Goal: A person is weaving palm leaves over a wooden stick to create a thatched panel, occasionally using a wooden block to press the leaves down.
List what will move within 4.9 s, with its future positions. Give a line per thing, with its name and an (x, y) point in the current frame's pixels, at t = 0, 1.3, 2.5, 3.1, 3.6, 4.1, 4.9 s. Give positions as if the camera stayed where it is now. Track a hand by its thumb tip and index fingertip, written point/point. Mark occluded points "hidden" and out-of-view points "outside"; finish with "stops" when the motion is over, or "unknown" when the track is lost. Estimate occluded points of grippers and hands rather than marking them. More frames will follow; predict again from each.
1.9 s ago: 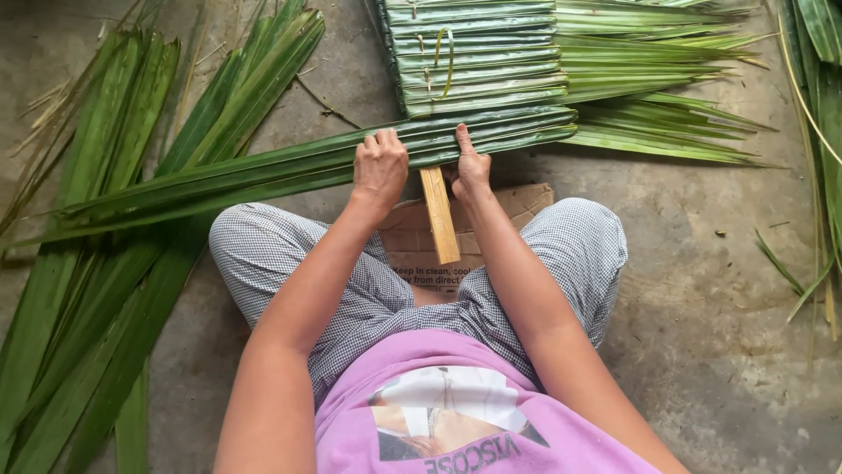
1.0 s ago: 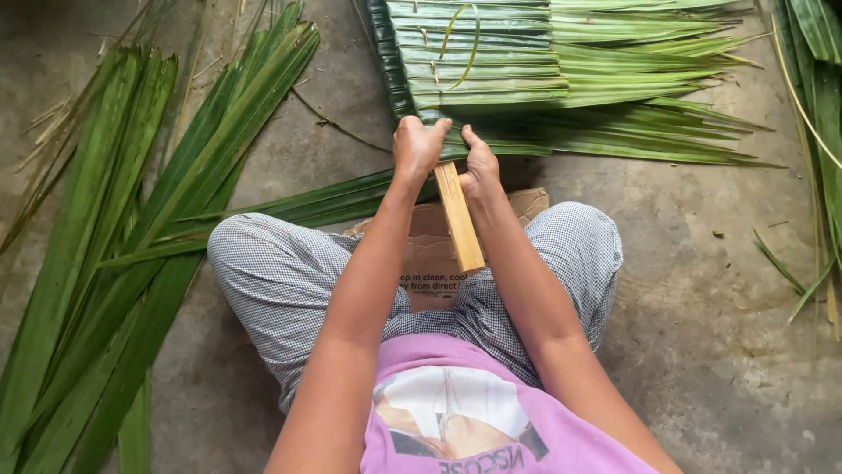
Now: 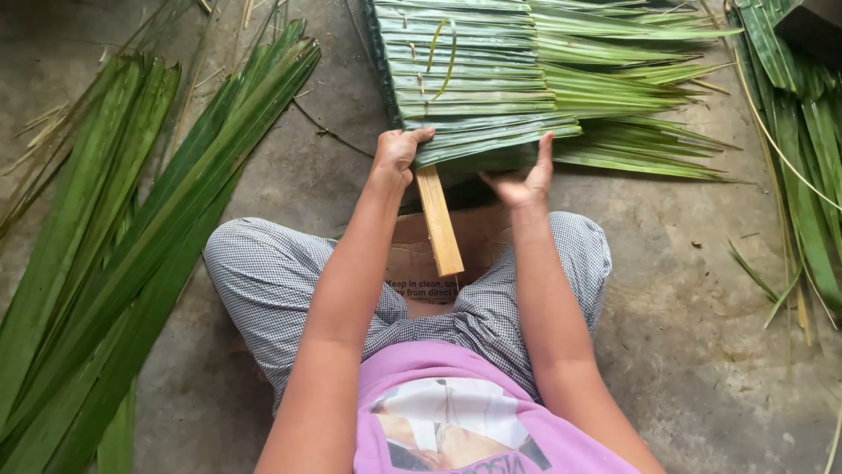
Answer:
thatched palm panel on wooden stick: (467, 68) (469, 72) (471, 73) (471, 73) (471, 73) (473, 76) (477, 83)
long green palm leaf: (480, 140) (489, 147) (491, 163) (490, 162) (491, 162) (488, 152) (488, 155)
left hand: (437, 130)/(424, 129) (427, 138)/(421, 141) (414, 138)/(425, 151) (401, 142)/(423, 145) (411, 134)/(414, 142) (401, 163)/(414, 168) (414, 179)/(430, 185)
right hand: (558, 123)/(516, 131) (529, 125)/(530, 137) (532, 144)/(539, 155) (536, 144)/(541, 158) (538, 143)/(544, 163) (537, 130)/(540, 149) (538, 131)/(540, 151)

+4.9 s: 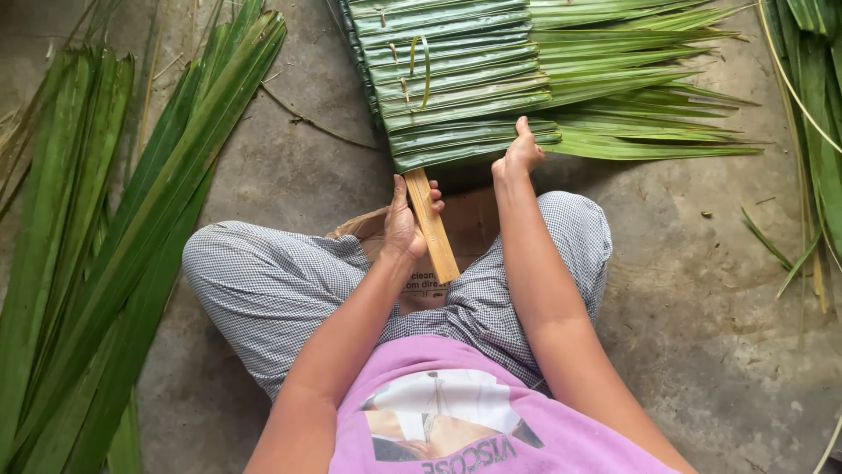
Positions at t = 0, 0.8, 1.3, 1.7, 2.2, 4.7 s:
left hand: (396, 174)/(413, 179) (394, 170)/(418, 181) (393, 168)/(418, 180) (379, 160)/(403, 171) (395, 128)/(400, 140) unknown
right hand: (524, 113)/(527, 133) (526, 108)/(530, 127) (527, 108)/(529, 128) (526, 106)/(527, 125) (522, 102)/(526, 122) (444, 118)/(447, 120)

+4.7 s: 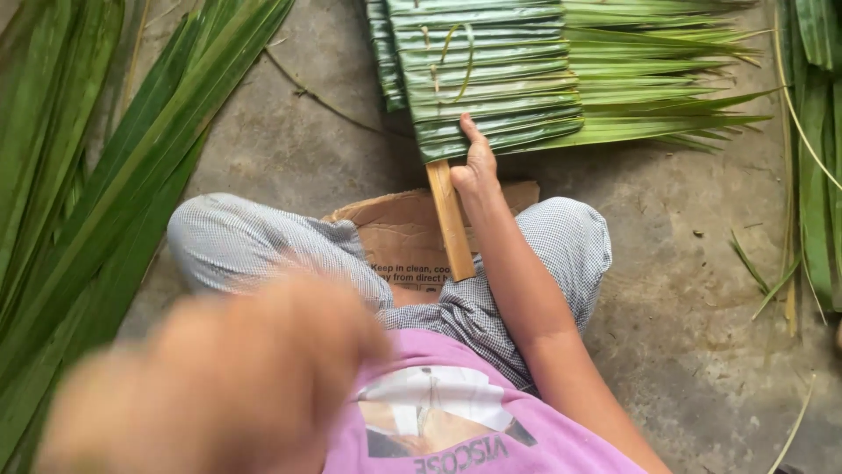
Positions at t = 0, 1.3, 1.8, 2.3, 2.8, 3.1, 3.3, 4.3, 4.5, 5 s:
thatched palm panel on wooden stick: (487, 66) (488, 58) (487, 60) (488, 59) (490, 61) (485, 59) (485, 61) (497, 50) (496, 53) (492, 57)
long green palm leaf: (503, 133) (508, 130) (506, 130) (508, 129) (510, 131) (506, 130) (507, 132) (517, 122) (515, 123) (511, 125)
thin green stitching strip: (471, 53) (459, 67) (451, 89) (452, 99) (454, 123) (464, 113) (464, 115) (460, 83) (459, 84) (455, 91)
right hand: (463, 112)/(464, 115) (465, 111)/(460, 114) (462, 114)/(459, 112) (463, 114)/(460, 111) (458, 110)/(459, 113) (459, 112)/(458, 120) (459, 111)/(456, 119) (476, 90)/(477, 103) (476, 90)/(477, 105) (471, 96)/(472, 117)

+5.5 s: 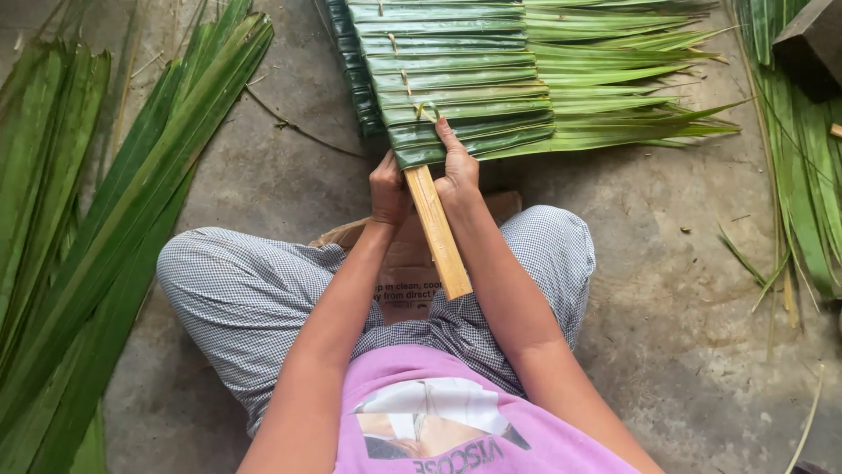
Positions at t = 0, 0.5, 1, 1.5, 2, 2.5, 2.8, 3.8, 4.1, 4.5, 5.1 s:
thin green stitching strip: (425, 111) (421, 115) (416, 123) (415, 130) (415, 129) (428, 192) (428, 192) (440, 161) (442, 155) (436, 153) (469, 90)
left hand: (419, 164)/(416, 165) (420, 160)/(420, 161) (395, 159)/(402, 155) (421, 134)/(419, 138) (420, 157)/(429, 160) (466, 233)/(470, 242) (466, 237)/(471, 249) (399, 161)/(392, 134) (422, 187)/(422, 198) (414, 184)/(426, 199) (418, 176)/(429, 191)
right hand: (440, 117)/(446, 136) (435, 119)/(443, 136) (430, 127)/(439, 144) (433, 131)/(441, 148) (428, 128)/(436, 143) (425, 119)/(437, 135) (429, 121)/(439, 130) (466, 125)/(465, 141) (470, 124)/(474, 141) (459, 121)/(460, 138) (468, 169)/(466, 172)

